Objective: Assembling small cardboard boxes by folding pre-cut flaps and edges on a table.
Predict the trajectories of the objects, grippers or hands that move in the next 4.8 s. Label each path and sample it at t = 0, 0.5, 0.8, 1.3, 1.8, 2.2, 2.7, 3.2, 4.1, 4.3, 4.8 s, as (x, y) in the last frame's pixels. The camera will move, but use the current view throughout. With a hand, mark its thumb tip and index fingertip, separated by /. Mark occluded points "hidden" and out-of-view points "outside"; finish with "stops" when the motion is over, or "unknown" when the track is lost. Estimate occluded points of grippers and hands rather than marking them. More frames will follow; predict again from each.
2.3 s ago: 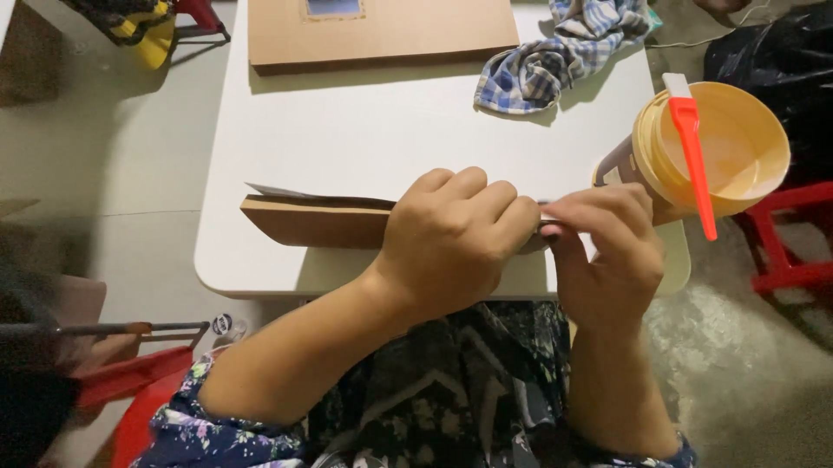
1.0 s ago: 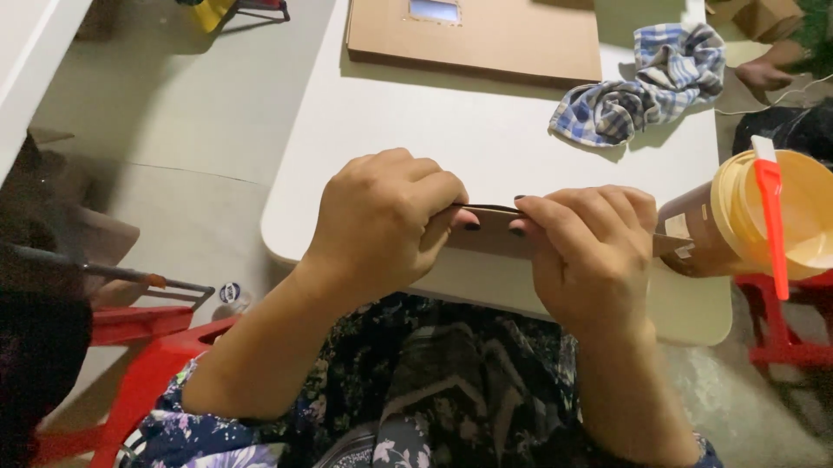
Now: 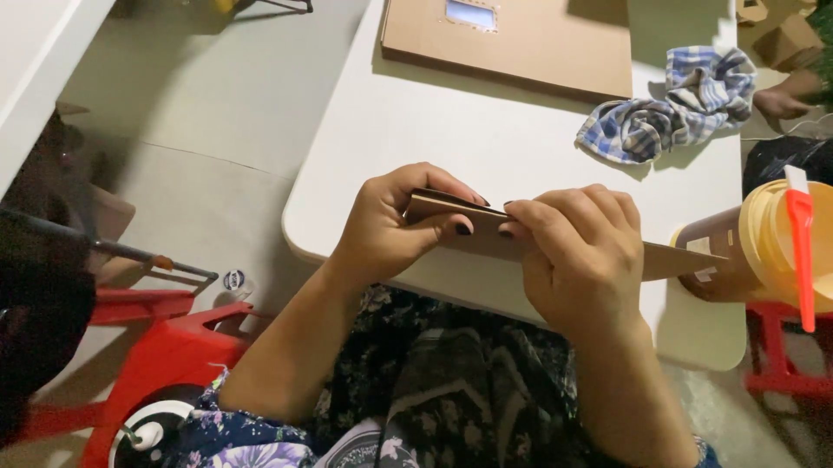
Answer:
brown cardboard box blank with window: (547, 243) (539, 243) (540, 243) (515, 219) (509, 227) (512, 229) (511, 220) (499, 218) (477, 228) (457, 207) (455, 197)
blue and white checked cloth: (674, 108) (674, 108) (674, 108) (674, 108) (674, 108) (674, 108) (674, 108) (674, 108) (687, 106) (682, 108) (631, 140)
left hand: (469, 223)/(470, 203) (456, 216)/(460, 210) (451, 217)/(457, 216) (453, 293)/(445, 277) (436, 306)/(428, 294) (430, 307)/(422, 311) (473, 289)/(472, 252) (514, 299)/(511, 241) (509, 307)/(510, 260) (502, 255)/(513, 214) (500, 241)/(503, 210)
right hand: (525, 209)/(514, 211) (518, 205)/(496, 210) (505, 206)/(495, 223) (481, 269)/(480, 280) (464, 290)/(463, 293) (463, 293)/(455, 295) (455, 303)/(453, 293) (548, 305)/(546, 272) (625, 131)/(634, 106) (630, 150)/(615, 148) (540, 200)/(538, 194)

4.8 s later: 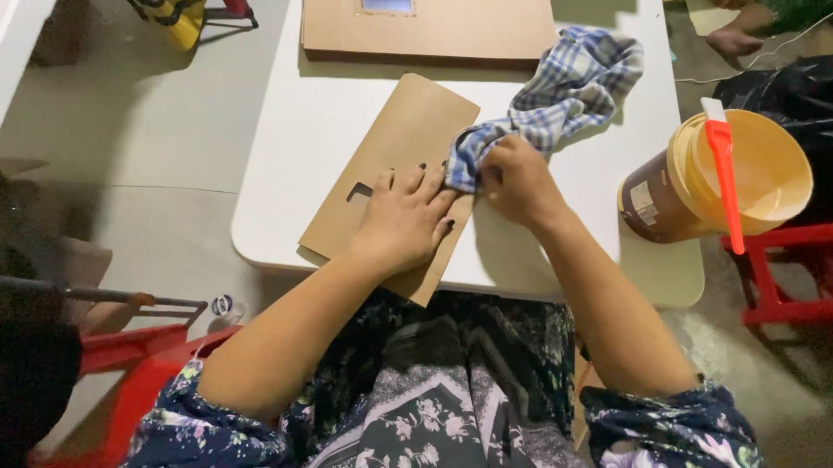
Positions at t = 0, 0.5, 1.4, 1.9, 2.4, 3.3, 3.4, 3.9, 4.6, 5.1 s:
brown cardboard box blank with window: (401, 186) (402, 184) (402, 184) (401, 189) (404, 173) (406, 174) (408, 173) (404, 172) (405, 173) (459, 209)
blue and white checked cloth: (560, 101) (560, 111) (572, 110) (571, 126) (563, 138) (566, 141) (568, 135) (566, 102) (601, 98) (604, 81)
left hand: (450, 221)/(451, 191) (445, 218)/(447, 186) (442, 220)/(450, 180) (447, 210)/(438, 174) (440, 190)/(442, 166) (465, 188)/(444, 166) (466, 189)/(441, 166) (467, 204)/(456, 164) (467, 207)/(459, 170) (511, 264)/(507, 225)
right hand: (487, 175)/(484, 170) (473, 209)/(475, 209) (491, 174)/(492, 174) (522, 212)/(525, 202) (466, 232)/(467, 234) (472, 248)/(470, 244) (472, 220)/(475, 217) (476, 106)/(470, 110) (560, 143)/(556, 135) (509, 114)/(504, 85)

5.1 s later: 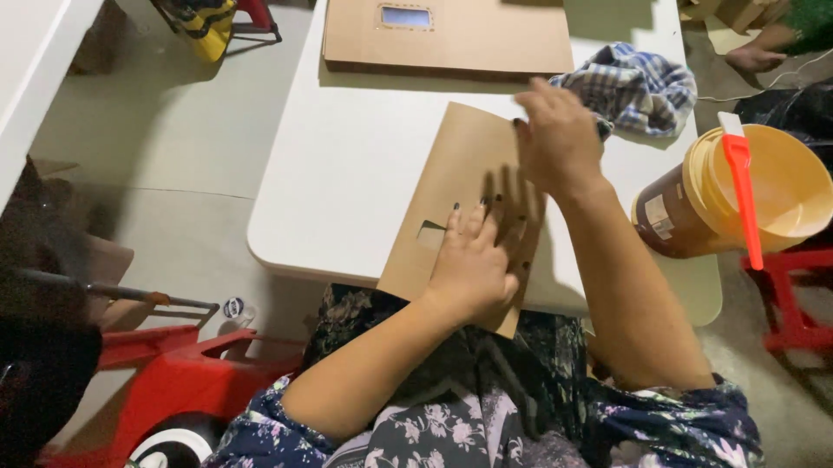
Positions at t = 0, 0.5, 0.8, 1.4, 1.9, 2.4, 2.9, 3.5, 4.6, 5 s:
brown cardboard box blank with window: (469, 218) (478, 228) (479, 229) (476, 229) (474, 224) (481, 208) (487, 208) (483, 206) (455, 205) (452, 207)
left hand: (519, 275)/(516, 236) (481, 278)/(448, 219) (461, 281)/(430, 227) (456, 278)/(430, 229) (441, 196)/(452, 169) (434, 237)/(433, 195) (436, 194)/(435, 170) (448, 245)/(441, 206) (507, 245)/(507, 206) (522, 199)/(494, 148)
right hand: (520, 127)/(515, 99) (454, 176)/(444, 144) (454, 181)/(440, 150) (455, 154)/(448, 126) (455, 152)/(444, 122) (434, 147)/(432, 119) (474, 194)/(474, 162) (515, 272)/(521, 236) (493, 292)/(503, 257) (493, 295)/(502, 258)

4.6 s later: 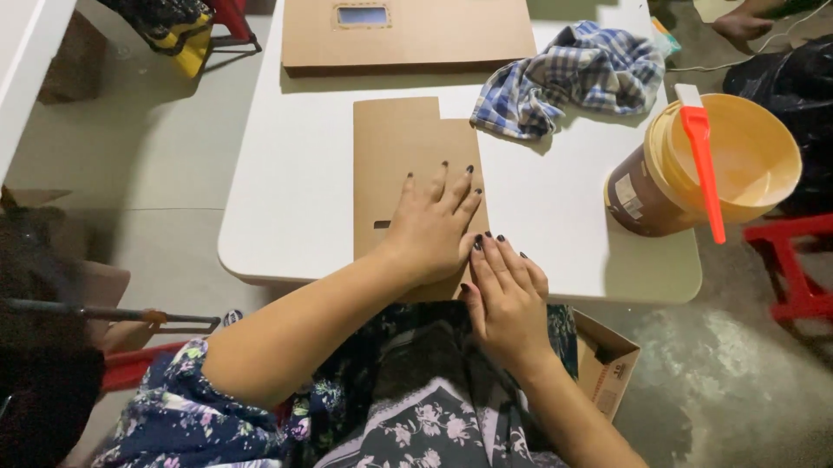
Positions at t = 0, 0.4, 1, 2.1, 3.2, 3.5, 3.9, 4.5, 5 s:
left hand: (477, 237)/(476, 197) (489, 189)/(458, 139) (491, 171)/(472, 125) (475, 139)/(473, 122) (460, 139)/(467, 117) (454, 141)/(464, 119) (461, 138)/(468, 115) (477, 206)/(474, 171) (465, 295)/(477, 252)
right hand: (464, 285)/(472, 249) (464, 288)/(471, 250) (464, 290)/(469, 251) (468, 193)/(468, 174) (475, 198)/(464, 179) (466, 146)/(456, 133) (466, 243)/(460, 206) (490, 291)/(489, 291) (532, 306)/(518, 315)

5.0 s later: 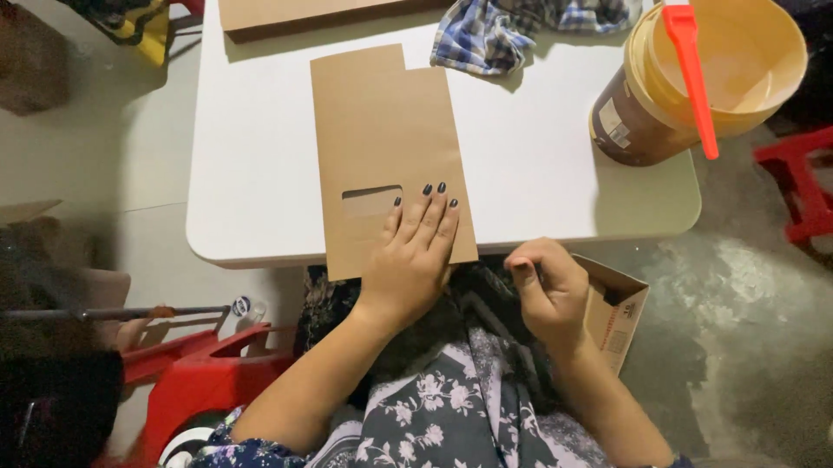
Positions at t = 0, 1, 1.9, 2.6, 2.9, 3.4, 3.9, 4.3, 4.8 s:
brown cardboard box blank with window: (392, 161) (394, 187) (434, 198) (443, 189) (521, 157) (450, 203) (415, 190) (419, 153) (424, 156)
left hand: (451, 254)/(457, 207) (448, 302)/(461, 328) (431, 329)/(442, 336) (426, 364)/(406, 284) (408, 351)/(373, 262) (434, 279)/(449, 236) (400, 205)/(368, 154) (405, 167)/(374, 121) (410, 167)/(373, 117)
right hand: (517, 257)/(504, 268) (448, 283)/(451, 289) (503, 243)/(494, 265) (524, 259)/(513, 237) (561, 285)/(556, 321) (441, 302)/(423, 268) (442, 227)/(445, 184) (433, 182)/(450, 127) (418, 77)/(446, 27)

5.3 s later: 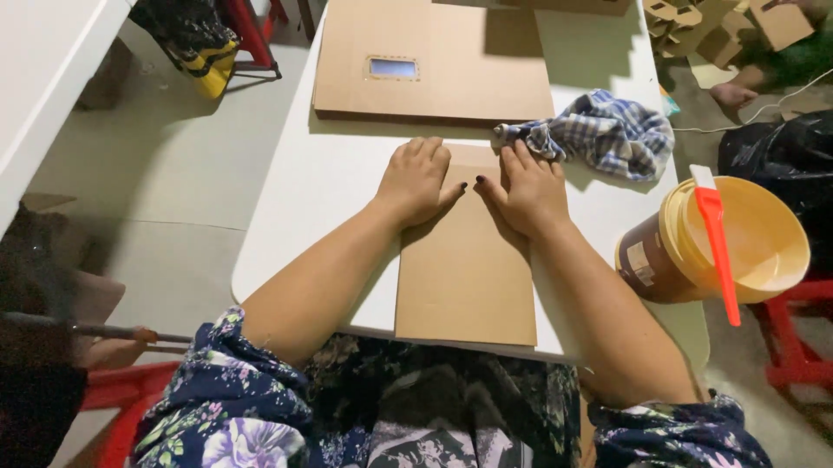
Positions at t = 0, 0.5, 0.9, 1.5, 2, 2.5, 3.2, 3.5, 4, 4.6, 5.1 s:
brown cardboard box blank with window: (466, 244) (466, 245) (464, 243) (463, 242) (460, 134) (472, 92) (457, 78) (489, 118) (478, 175) (482, 166) (472, 153)
left hand: (464, 186)/(442, 162) (452, 190)/(452, 157) (449, 185)/(423, 155) (446, 171)/(414, 164) (416, 104)/(420, 117) (416, 122)/(415, 148) (408, 99)/(422, 105) (442, 123)/(448, 130) (432, 135)/(430, 145) (445, 130)/(448, 149) (415, 133)/(416, 159)
right hand: (480, 180)/(505, 149) (490, 178)/(496, 154) (485, 185)/(495, 155) (503, 179)/(523, 145) (508, 143)/(497, 169) (517, 148)/(511, 164) (495, 172)/(494, 166) (533, 139)/(521, 152) (527, 134)/(516, 148) (538, 126)/(525, 150) (523, 141)/(515, 167)

